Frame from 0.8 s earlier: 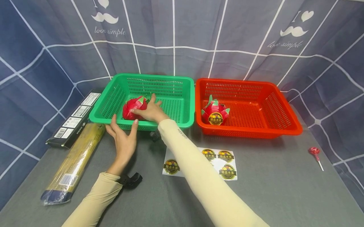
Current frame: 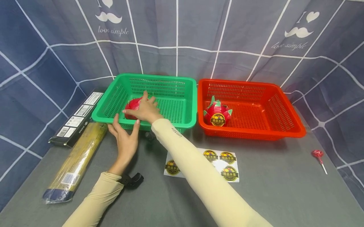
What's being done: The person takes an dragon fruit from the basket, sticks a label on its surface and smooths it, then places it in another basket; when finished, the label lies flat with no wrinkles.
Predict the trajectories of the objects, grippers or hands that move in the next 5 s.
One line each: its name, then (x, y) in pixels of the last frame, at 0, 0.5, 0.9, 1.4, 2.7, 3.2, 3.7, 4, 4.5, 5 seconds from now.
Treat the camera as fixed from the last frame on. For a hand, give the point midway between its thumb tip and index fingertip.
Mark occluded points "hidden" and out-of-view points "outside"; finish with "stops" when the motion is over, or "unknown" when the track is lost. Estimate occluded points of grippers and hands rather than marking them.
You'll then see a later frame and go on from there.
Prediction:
red dragon fruit with green leaves: (135, 106) (134, 107) (135, 108) (136, 108) (147, 102) (160, 103) (189, 135) (204, 155) (209, 181) (211, 194)
right hand: (132, 99) (132, 102) (133, 104) (133, 106) (145, 98) (161, 100) (190, 137) (206, 159) (211, 186) (213, 197)

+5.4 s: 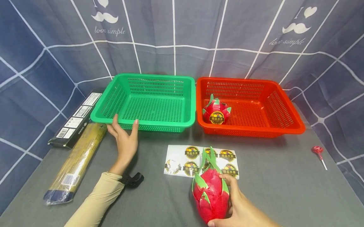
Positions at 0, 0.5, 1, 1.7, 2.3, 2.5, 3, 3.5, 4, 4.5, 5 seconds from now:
right hand: (215, 198) (213, 194) (214, 187) (224, 175) (228, 159) (223, 150) (209, 136) (197, 143) (194, 147) stops

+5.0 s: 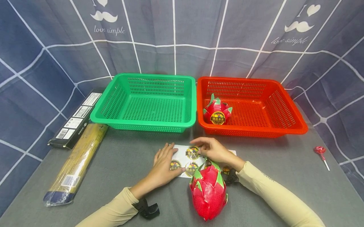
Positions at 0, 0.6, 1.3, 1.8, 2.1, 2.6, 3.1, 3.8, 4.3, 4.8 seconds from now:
red dragon fruit with green leaves: (209, 191) (209, 191) (209, 191) (209, 191) (209, 191) (208, 192) (208, 192) (205, 185) (194, 163) (195, 164)
round gold and black label sticker: (193, 153) (194, 153) (200, 145) (209, 148) (213, 157) (214, 179) (212, 186) (214, 179) (206, 176) (206, 175)
left hand: (180, 161) (179, 161) (180, 161) (186, 162) (197, 177) (203, 185) (203, 185) (199, 178) (185, 160) (186, 162)
right hand: (194, 149) (195, 153) (201, 145) (210, 149) (214, 157) (213, 177) (211, 185) (214, 178) (208, 172) (206, 171)

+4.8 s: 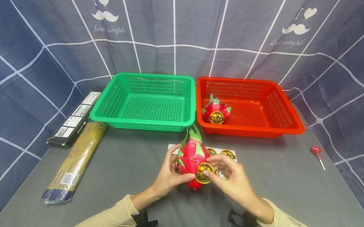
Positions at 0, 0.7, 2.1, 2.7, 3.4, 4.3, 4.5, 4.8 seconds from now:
round gold and black label sticker: (205, 173) (204, 171) (203, 177) (203, 177) (198, 180) (192, 179) (193, 178) (195, 178)
right hand: (205, 169) (202, 166) (204, 166) (210, 163) (207, 164) (204, 166) (205, 165) (206, 164)

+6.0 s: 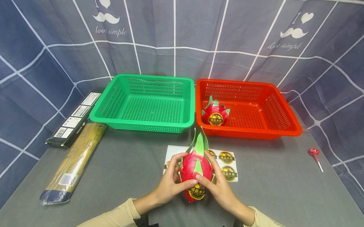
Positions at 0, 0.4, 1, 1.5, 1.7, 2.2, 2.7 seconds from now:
red dragon fruit with green leaves: (196, 174) (202, 176) (238, 172) (257, 132) (259, 115) (252, 94) (247, 107)
round gold and black label sticker: (197, 190) (205, 191) (248, 190) (262, 147) (261, 129) (253, 101) (248, 109)
left hand: (191, 170) (191, 167) (193, 157) (205, 127) (208, 123) stops
right hand: (199, 165) (206, 165) (243, 159) (265, 122) (264, 104) (253, 83) (250, 96)

